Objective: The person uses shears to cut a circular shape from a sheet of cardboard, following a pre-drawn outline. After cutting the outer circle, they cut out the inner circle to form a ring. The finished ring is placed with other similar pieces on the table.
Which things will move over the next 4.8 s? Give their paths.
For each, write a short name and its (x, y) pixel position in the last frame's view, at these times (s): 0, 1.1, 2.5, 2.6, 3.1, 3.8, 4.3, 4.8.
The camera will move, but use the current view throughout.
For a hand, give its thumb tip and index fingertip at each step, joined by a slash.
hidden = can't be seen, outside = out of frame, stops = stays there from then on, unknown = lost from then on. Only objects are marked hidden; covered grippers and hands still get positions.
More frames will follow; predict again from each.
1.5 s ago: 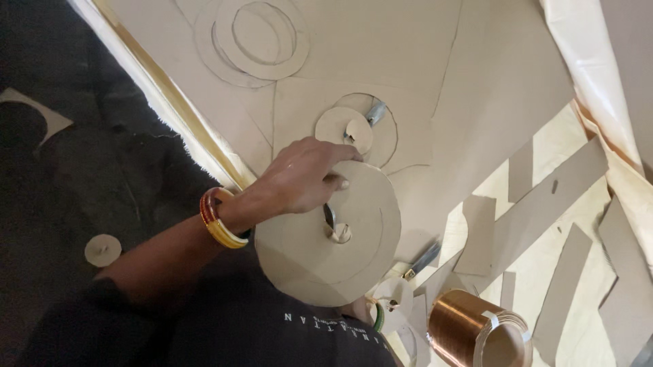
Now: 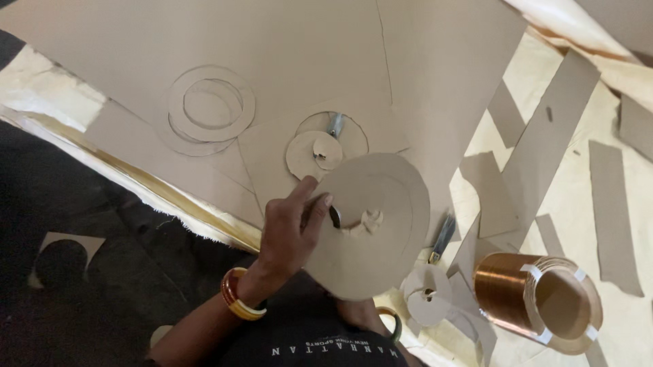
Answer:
large cardboard disc cut into a ring: (365, 226) (364, 212) (311, 169) stops
red-handled snips: (335, 217) (310, 217) (269, 182) (269, 181) (260, 178) (266, 188) (265, 190) (267, 183)
left hand: (328, 197)/(317, 198) (326, 172)/(316, 174) (257, 142)/(252, 150) (256, 145)/(255, 152) (253, 131)/(249, 138) (263, 144)/(252, 154) (255, 156)/(250, 165) (273, 134)/(267, 134)
right hand: (332, 275)/(328, 268) (315, 267)/(307, 266) (248, 231)/(236, 235) (247, 231)/(234, 234) (238, 225)/(238, 232) (240, 229)/(233, 231) (239, 235)/(230, 230) (241, 228)/(233, 225)

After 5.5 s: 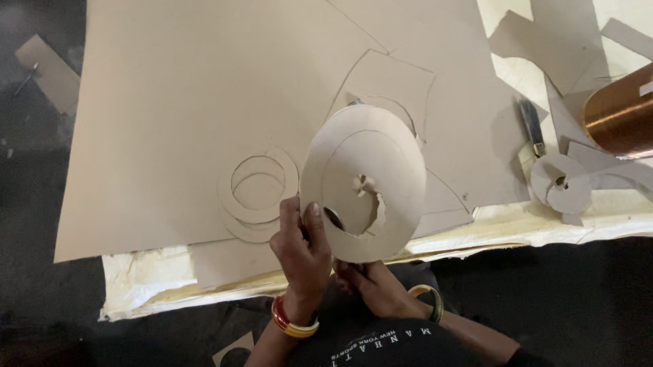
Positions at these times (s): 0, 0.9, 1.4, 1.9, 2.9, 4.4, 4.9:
large cardboard disc cut into a ring: (362, 183) (363, 188) (342, 198) (339, 196) (347, 188) (351, 185) (353, 188)
red-handled snips: (335, 219) (330, 220) (323, 227) (319, 234) (320, 223) stops
left hand: (314, 205)/(310, 205) (309, 182)/(302, 184) (301, 197)/(297, 198) (291, 209)/(292, 212) (297, 214)/(297, 212) (298, 209)/(301, 218) (293, 188)/(291, 199)
right hand: (338, 264)/(338, 268) (335, 290)/(337, 280) (339, 281)/(331, 280) (335, 281)/(332, 281) (330, 274)/(326, 267) (330, 274)/(324, 253) (330, 273)/(323, 274)

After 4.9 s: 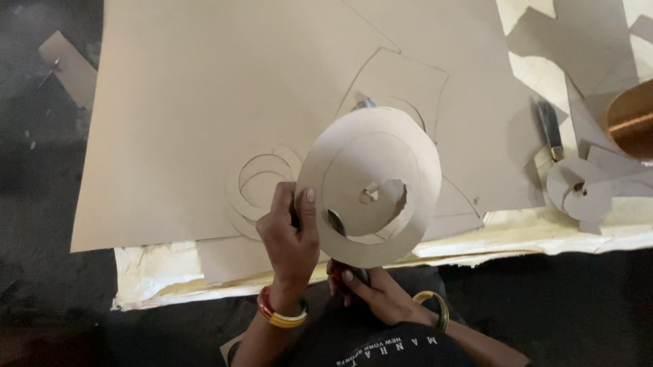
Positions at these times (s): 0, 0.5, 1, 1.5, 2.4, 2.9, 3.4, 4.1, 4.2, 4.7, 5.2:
large cardboard disc cut into a ring: (368, 188) (372, 185) (377, 185) (379, 182) (375, 182) (379, 184) (384, 188) (382, 177) (380, 178) (377, 174) (378, 187)
red-handled snips: (337, 223) (343, 222) (344, 217) (342, 214) (344, 213) (345, 213) (349, 218) (344, 209) (343, 208) (343, 204) (346, 212)
left hand: (308, 187)/(306, 198) (315, 199)/(317, 211) (323, 207)/(323, 218) (327, 177)/(315, 191) (328, 198)/(327, 216) (331, 176)/(325, 186) (331, 190)/(327, 202) (326, 197)/(326, 211) (324, 196)/(325, 210) (326, 187)/(317, 210) (324, 191)/(325, 207)
right hand: (343, 272)/(336, 273) (351, 269)/(346, 260) (347, 268)/(340, 253) (346, 266)/(342, 267) (348, 263)/(340, 262) (352, 265)/(344, 267) (352, 267)/(344, 263) (347, 260)/(345, 265) (346, 264)/(344, 267) (348, 259)/(353, 267) (349, 262)/(344, 265)

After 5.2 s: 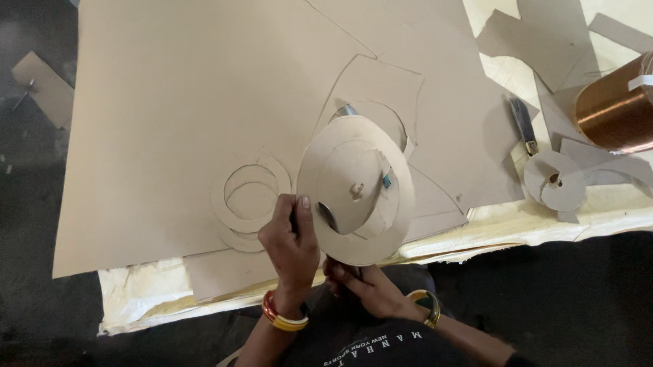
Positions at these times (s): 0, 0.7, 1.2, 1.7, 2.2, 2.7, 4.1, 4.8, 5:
large cardboard disc cut into a ring: (355, 190) (362, 189) (353, 196) (358, 188) (361, 195) (363, 196) (367, 184) (361, 190) (366, 194)
left hand: (302, 197)/(305, 214) (308, 207)/(313, 216) (302, 198)/(300, 211) (305, 204)/(305, 213) (312, 214)/(313, 219) (307, 181)/(302, 186) (311, 195)/(307, 200) (306, 207)/(309, 216) (314, 213)/(315, 222)

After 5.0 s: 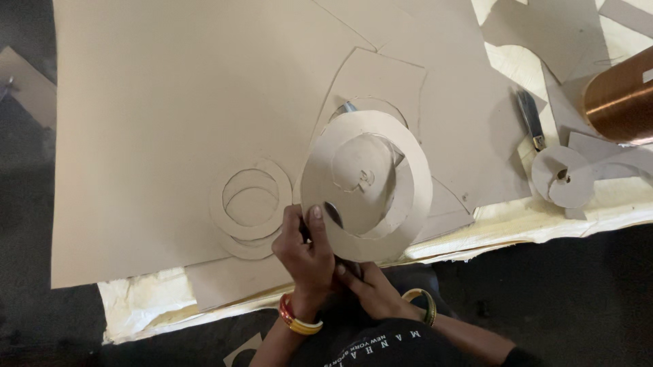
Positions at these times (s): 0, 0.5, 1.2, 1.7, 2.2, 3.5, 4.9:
large cardboard disc cut into a ring: (366, 187) (369, 188) (355, 187) (357, 182) (363, 184) (374, 191) (309, 171)
red-handled snips: (334, 215) (338, 216) (326, 218) (324, 221) (328, 221) (344, 221) (405, 146)
left hand: (314, 208)/(315, 218) (303, 185)/(301, 190) (305, 192)/(299, 191) (306, 198)/(302, 207) (312, 206)/(312, 221) (321, 214)/(316, 220) (289, 223)/(271, 203)
right hand: (337, 266)/(330, 264) (339, 267)/(331, 267) (335, 271)/(340, 276) (338, 270)/(335, 275) (340, 268)/(338, 274) (350, 275)/(345, 274) (495, 149)/(513, 110)

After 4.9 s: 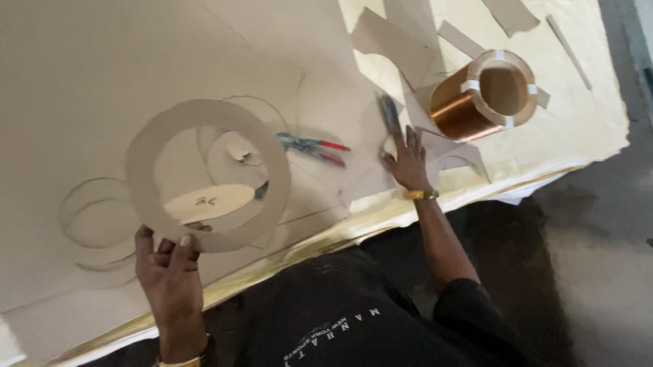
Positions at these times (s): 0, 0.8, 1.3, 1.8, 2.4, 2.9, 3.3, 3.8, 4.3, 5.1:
large cardboard disc cut into a ring: (208, 175) (266, 165) (301, 152) (293, 135) (350, 172) (381, 166) (390, 180) (407, 189) (419, 201) (393, 186)
large black scissors with brass handles: (394, 124) (380, 147) (366, 193) (373, 200) (327, 180) (351, 154) (358, 142) (382, 140) (384, 148) (363, 165)
left hand: (184, 234)/(161, 212) (238, 207)/(227, 191) (267, 199)/(255, 179) (264, 190)/(240, 180) (305, 194)/(288, 197) (328, 206)/(322, 210) (333, 211)/(331, 210) (337, 210)/(338, 208) (343, 209)/(343, 206) (327, 202)/(325, 205)
right hand: (381, 156)/(394, 124) (389, 176)/(388, 165) (371, 217)/(375, 204) (388, 234)/(387, 234) (354, 215)/(337, 227) (380, 216)/(337, 186) (363, 194)/(336, 187) (340, 204)/(334, 187) (340, 211)/(333, 191) (369, 218)/(347, 199)

